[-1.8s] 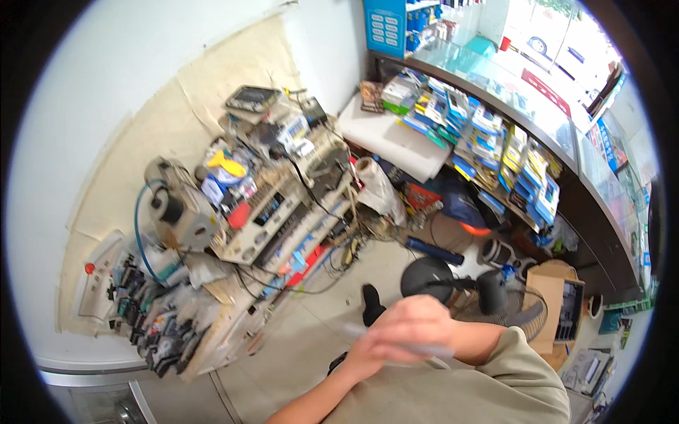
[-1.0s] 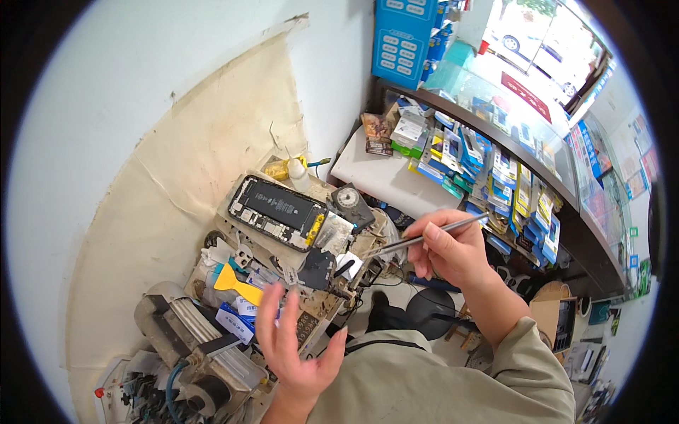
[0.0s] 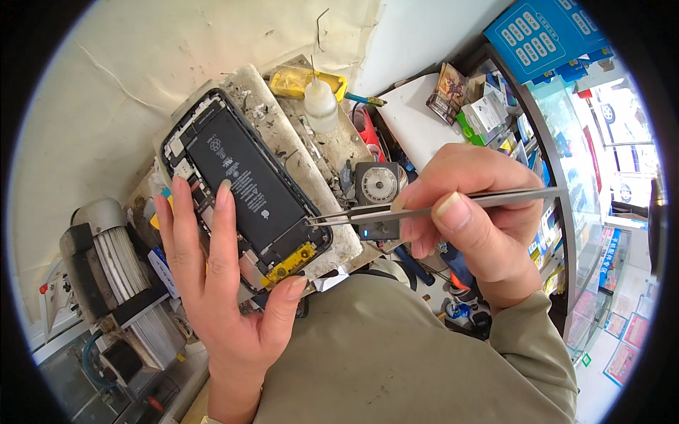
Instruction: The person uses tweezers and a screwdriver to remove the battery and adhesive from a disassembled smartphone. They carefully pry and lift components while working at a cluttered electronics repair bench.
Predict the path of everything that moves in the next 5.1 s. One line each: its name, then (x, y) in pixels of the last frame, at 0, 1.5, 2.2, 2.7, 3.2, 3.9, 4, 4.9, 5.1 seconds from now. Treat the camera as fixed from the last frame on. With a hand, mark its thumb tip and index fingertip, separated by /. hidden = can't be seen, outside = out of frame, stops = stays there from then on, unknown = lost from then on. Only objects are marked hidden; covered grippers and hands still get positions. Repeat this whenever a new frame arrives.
metal tweezers: (435, 207) (423, 221) (404, 240) (405, 245) (401, 234) (401, 209) (401, 207) (395, 222) (392, 216)
right hand: (444, 208)/(408, 204) (419, 260)/(397, 215) (402, 287)/(379, 231) (403, 295)/(372, 238) (411, 263)/(370, 229) (410, 202)/(385, 226) (417, 199)/(389, 212) (398, 225)/(363, 226) (395, 209)/(358, 224)

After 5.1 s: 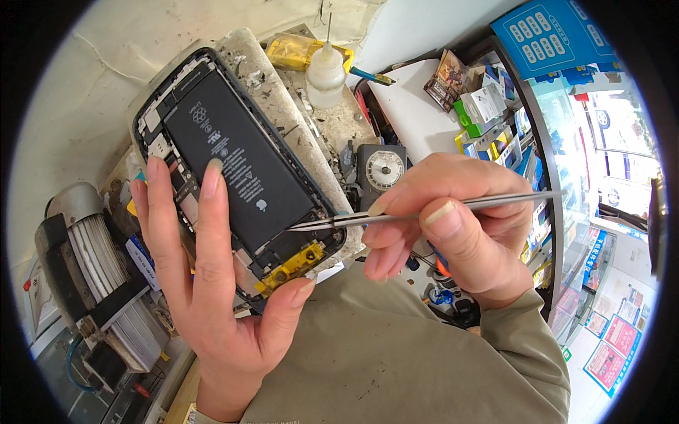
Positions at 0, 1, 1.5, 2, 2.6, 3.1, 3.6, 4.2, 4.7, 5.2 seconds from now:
metal tweezers: (424, 214) (429, 202) (540, 191) (583, 196) (521, 133) (439, 166) (415, 32) (433, 47) (431, 54) (424, 53)
right hand: (441, 210)/(376, 218) (437, 212)/(386, 219) (568, 185)/(502, 175) (627, 228)/(475, 24) (428, 116)/(328, 114) (288, 146)/(263, 105) (309, 37)/(288, 94) (321, 39)/(285, 91) (344, 36)/(296, 102) unknown

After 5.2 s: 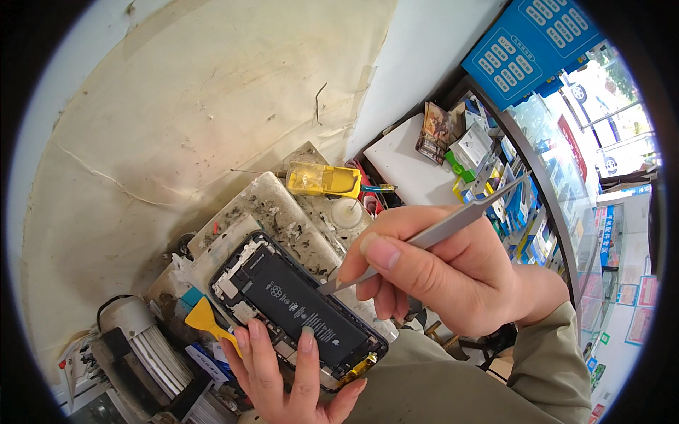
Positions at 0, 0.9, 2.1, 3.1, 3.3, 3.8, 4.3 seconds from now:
metal tweezers: (425, 239) (417, 229) (422, 235) (414, 231) (419, 244) (421, 246) (411, 236)

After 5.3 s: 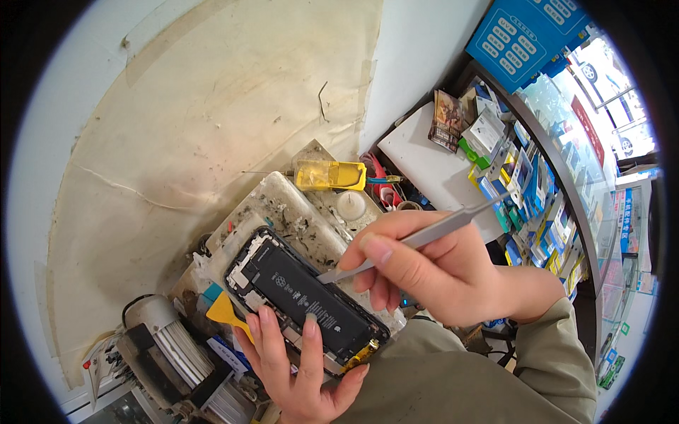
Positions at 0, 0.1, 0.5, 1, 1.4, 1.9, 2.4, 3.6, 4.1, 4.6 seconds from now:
metal tweezers: (416, 238) (416, 246) (394, 227) (386, 229) (398, 248) (372, 237) (455, 281) (518, 277) (427, 384) (487, 367)
black phone battery: (307, 300) (307, 300) (307, 300) (313, 302) (314, 307) (298, 304) (292, 304) (384, 394) (298, 394) (243, 348)
left hand: (362, 367)/(303, 317) (362, 367)/(302, 317) (360, 367)/(299, 316) (355, 368)/(292, 317) (349, 364)/(258, 318) (328, 346)/(250, 308) (297, 341)/(266, 297) (303, 387)/(245, 350) (299, 408)/(315, 390) (250, 375)/(267, 356)
right hand: (373, 246)/(345, 268) (369, 251)/(341, 272) (376, 217)/(344, 254) (374, 216)/(344, 254) (365, 249)/(338, 281) (350, 226)/(329, 266) (407, 312)/(374, 307) (424, 337)/(387, 295) (400, 404)/(363, 372) (498, 384)/(455, 361)

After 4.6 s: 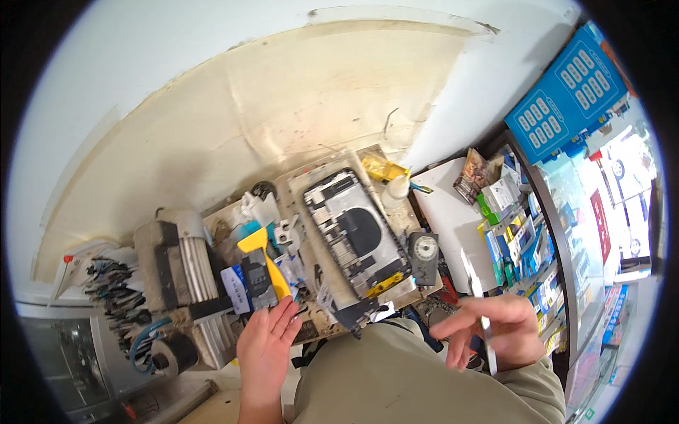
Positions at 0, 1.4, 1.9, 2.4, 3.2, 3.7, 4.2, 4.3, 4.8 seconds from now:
metal tweezers: (483, 313) (496, 248) (428, 339) hidden hidden (272, 356) (250, 341) (249, 341) (247, 329)
yellow electric rotary screwdriver: (384, 170) (384, 170) (384, 170) (384, 170) (469, 193) (360, 371) (319, 378) (316, 378) (321, 365)
left hand: (252, 314)/(272, 306) (378, 311)/(314, 232) (377, 400)/(365, 336) (254, 386)/(282, 361) (292, 353)/(303, 335) (292, 340)/(303, 315) (258, 320)/(279, 308) (255, 317)/(277, 305) (254, 309)/(274, 281)
right hand: (488, 344)/(462, 292) (511, 217)/(489, 240) (447, 330)/(426, 301) (430, 150)/(423, 140) (469, 224)/(455, 190) (366, 394)/(358, 341) (333, 395)/(331, 346) (330, 394)/(329, 345) (325, 384)/(330, 332)

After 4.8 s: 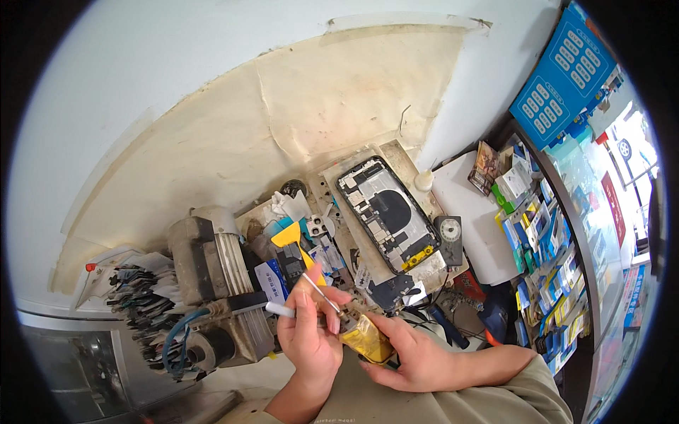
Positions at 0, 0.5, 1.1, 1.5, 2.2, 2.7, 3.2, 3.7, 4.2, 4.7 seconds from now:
metal tweezers: (289, 312) (271, 323) (270, 316) (281, 321) (367, 308) (377, 275) (380, 274) (380, 269) (380, 260) (379, 266)
opened smartphone chassis: (387, 214) (387, 214) (387, 214) (387, 214) (387, 214) (383, 210) (384, 209) (383, 207) stops
yellow electric rotary screwdriver: (366, 338) (348, 345) (349, 342) (383, 368) (506, 210) (449, 179) (451, 186) stops
left hand: (296, 291)/(314, 263) (276, 303)/(291, 304) (272, 288)/(292, 271) (271, 304)/(291, 286) (407, 290)/(375, 240) (416, 278)/(385, 220) (414, 281)/(378, 219) (421, 283)/(383, 215) (429, 269)/(379, 208) (427, 279)/(385, 212)
right hand: (365, 369)/(369, 313) (357, 377)/(348, 324) (355, 371)/(349, 319) (395, 392)/(374, 344) (498, 250)/(488, 188) (455, 225)/(419, 182) (453, 228)/(419, 193) stops

